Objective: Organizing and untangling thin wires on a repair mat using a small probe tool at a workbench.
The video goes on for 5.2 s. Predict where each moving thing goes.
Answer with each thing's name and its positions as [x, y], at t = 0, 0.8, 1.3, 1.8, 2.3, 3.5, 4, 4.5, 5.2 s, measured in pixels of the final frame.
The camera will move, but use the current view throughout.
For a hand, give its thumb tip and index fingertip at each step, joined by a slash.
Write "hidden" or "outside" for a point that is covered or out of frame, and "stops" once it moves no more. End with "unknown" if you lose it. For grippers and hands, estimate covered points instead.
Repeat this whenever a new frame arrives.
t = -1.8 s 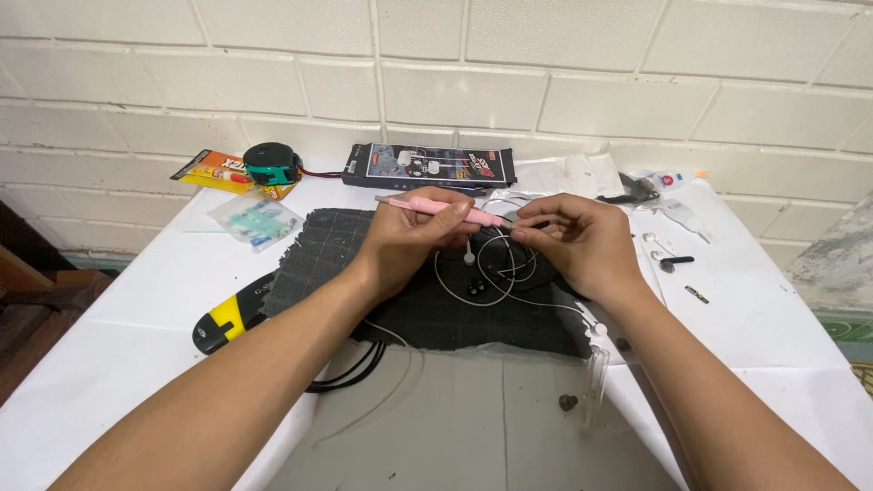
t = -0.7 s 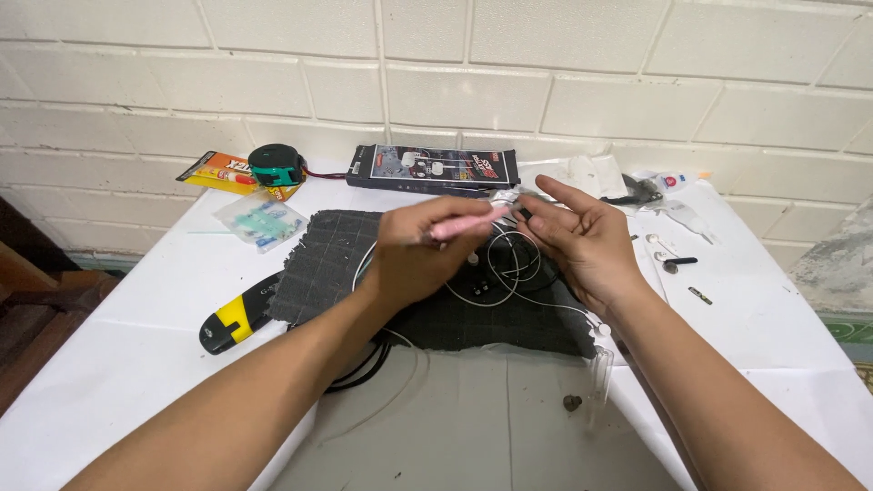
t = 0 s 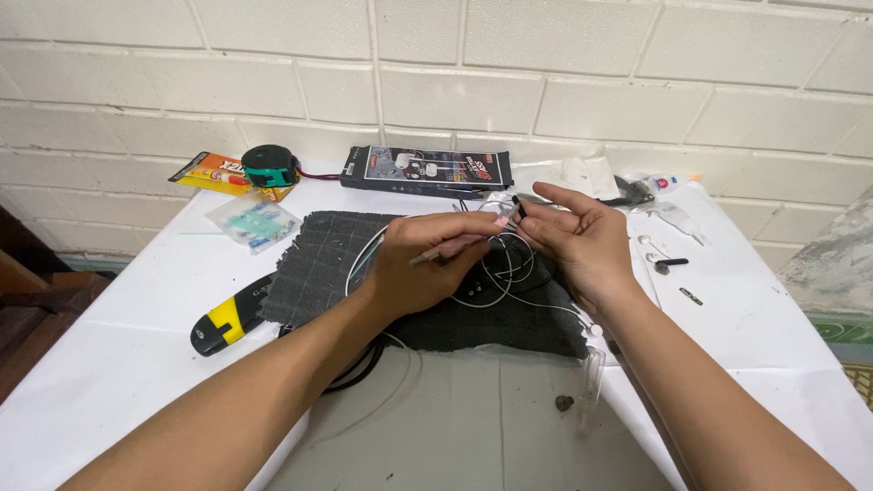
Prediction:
pink double-ended probe tool: [457, 244] [440, 215] [442, 217] [442, 215] [444, 214] [468, 267] [467, 273] [469, 284] [472, 269]
left hand: [492, 243]/[502, 226] [472, 212]/[474, 195] [469, 215]/[471, 198] [465, 212]/[467, 193] [471, 211]/[471, 192] [489, 254]/[513, 247] [475, 258]/[512, 248] [489, 273]/[512, 271] [490, 260]/[516, 248]

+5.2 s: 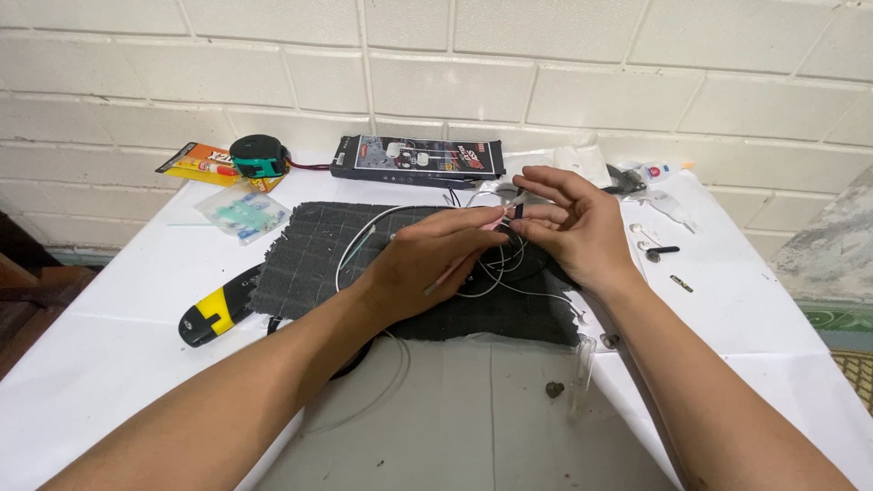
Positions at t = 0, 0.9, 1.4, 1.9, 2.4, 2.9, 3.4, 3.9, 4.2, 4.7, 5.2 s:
pink double-ended probe tool: [464, 258] [462, 259] [461, 264] [462, 266] [461, 264] [459, 265] [459, 263] [460, 261] [461, 250] [355, 211] [367, 233]
small black earphone casing piece: [518, 210] [522, 200] [525, 201] [519, 208] [521, 205] [519, 206] [517, 206] [532, 197] [527, 201] [613, 169] [638, 171]
left hand: [482, 248]/[508, 236] [474, 248]/[506, 244] [472, 250]/[502, 249] [472, 249]/[502, 250] [473, 251]/[499, 250] [474, 252]/[503, 251] [481, 249]/[506, 241] [485, 254]/[505, 247] [484, 251]/[500, 240] [358, 202]/[374, 202] [372, 228]/[378, 243]
right hand: [514, 231]/[528, 171] [515, 225]/[552, 155] [518, 223]/[569, 142] [507, 229]/[560, 146] [510, 228]/[561, 144] [508, 230]/[562, 144] [509, 226]/[569, 136] [515, 220]/[586, 130] [516, 222]/[574, 133] [623, 153]/[613, 162] [656, 154]/[643, 165]

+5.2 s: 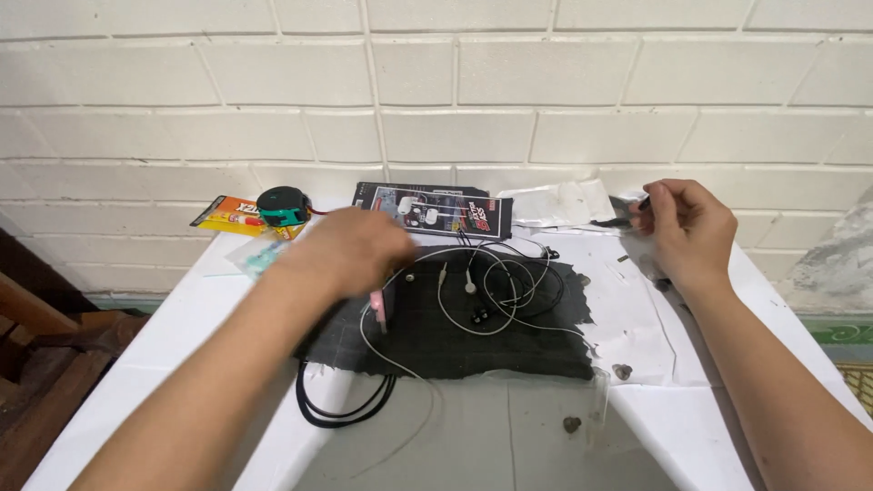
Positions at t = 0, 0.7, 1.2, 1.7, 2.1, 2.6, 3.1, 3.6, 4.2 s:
dark gray checked cloth: [445, 314] [464, 294] [474, 308] stops
small black earphone casing piece: [642, 203] [532, 246] hidden hidden hidden hidden hidden hidden hidden
left hand: [392, 271]/[398, 284] [482, 253]/[479, 259] [497, 279]/[505, 266] [494, 283]/[498, 278] [499, 274]/[498, 275] [496, 280]/[492, 277] [496, 282]/[491, 278] [495, 287]/[493, 278] [486, 281]/[492, 275]
right hand: [658, 187]/[647, 197] [545, 240]/[548, 226] [530, 268]/[531, 251] [515, 280]/[510, 257] [522, 274]/[521, 251] [523, 276]/[524, 251] [512, 279]/[513, 267] [512, 280]/[516, 267] [509, 287]/[506, 271]

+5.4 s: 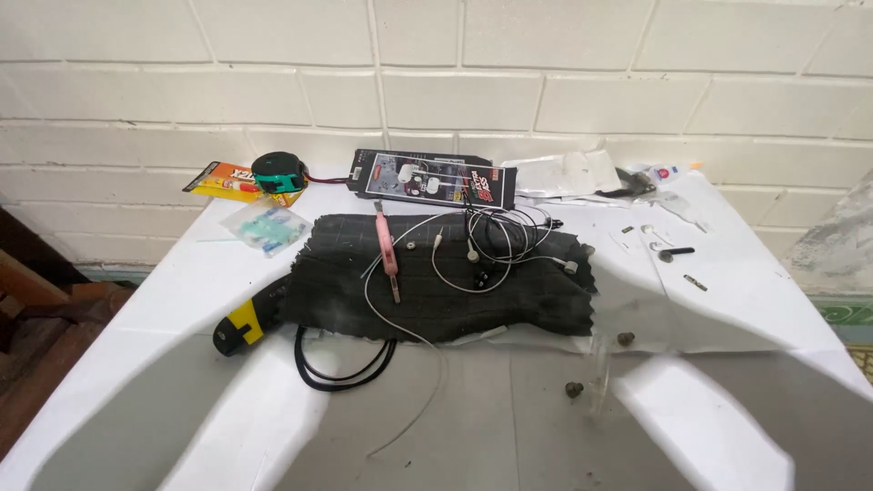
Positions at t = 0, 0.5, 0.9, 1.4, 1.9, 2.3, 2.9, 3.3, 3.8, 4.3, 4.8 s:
dark gray checked cloth: [439, 280] [439, 280] [439, 280] [439, 280] [439, 280] [439, 280] [439, 280] [439, 280] [439, 280] [437, 293] [481, 291]
black wired earphones: [502, 239] [502, 239] [502, 239] [502, 239] [502, 239] [494, 277] [510, 255] [512, 245] [498, 260] [510, 247] [510, 244]

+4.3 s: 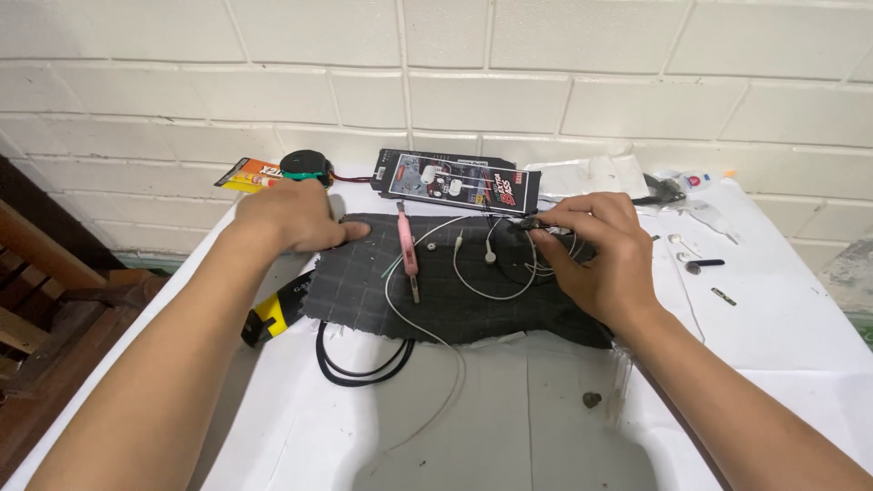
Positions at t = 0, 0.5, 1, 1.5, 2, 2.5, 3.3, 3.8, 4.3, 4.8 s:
dark gray checked cloth: [450, 282] [494, 280] [505, 281] [504, 286] [509, 292] [501, 291] [497, 292] [500, 290] [476, 280] [427, 270]
black wired earphones: [524, 239] [524, 235] [523, 239] [520, 245] [523, 245] [516, 244] [510, 247] [522, 246] [552, 210] [606, 199]
left hand: [369, 229]/[319, 224] [505, 236]/[519, 225] [494, 233]/[508, 235] [505, 244]/[512, 231] [502, 231]/[515, 231] [500, 241]/[509, 236] [490, 249]/[499, 234] [481, 242]/[490, 237] [534, 263]/[568, 261] [472, 277]/[488, 290]
right hand: [542, 232]/[542, 217] [531, 242]/[523, 238] [532, 238]/[519, 234] [529, 240]/[518, 235] [533, 236]/[525, 229] [525, 238]/[521, 234] [522, 244]/[521, 240] [522, 244]/[521, 240] [574, 207]/[572, 217] [650, 199]/[654, 232]

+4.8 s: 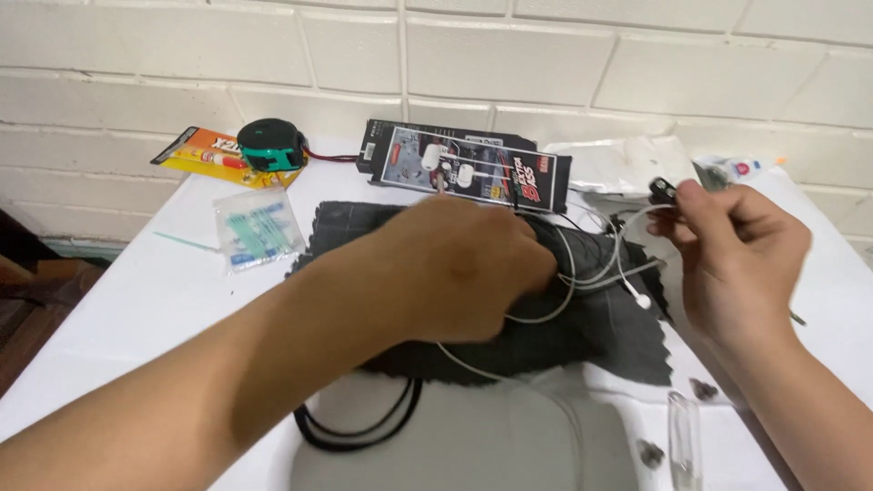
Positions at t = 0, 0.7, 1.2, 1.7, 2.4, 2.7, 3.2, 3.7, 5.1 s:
pink double-ended probe tool: hidden [438, 271] [529, 214] [463, 218] [512, 294] [510, 288] [498, 276] [492, 277] [463, 240]
black wired earphones: [662, 192] [648, 190] [594, 205] [562, 218] [562, 215] [561, 214] [555, 219] [561, 226] [558, 247]
left hand: [479, 282]/[496, 297] [391, 233]/[438, 275] [503, 232]/[526, 203] [464, 195]/[462, 215] [520, 298]/[553, 263] [521, 292]/[558, 247] [512, 275]/[530, 235] [514, 278]/[532, 235] [469, 217]/[512, 229]
right hand: [685, 188]/[688, 227] [667, 202]/[660, 179] [601, 224]/[601, 186] [563, 234]/[562, 208] [566, 230]/[564, 204] [564, 236]/[565, 207] [555, 242]/[560, 212] [555, 247]/[561, 215] [550, 258]/[559, 238]

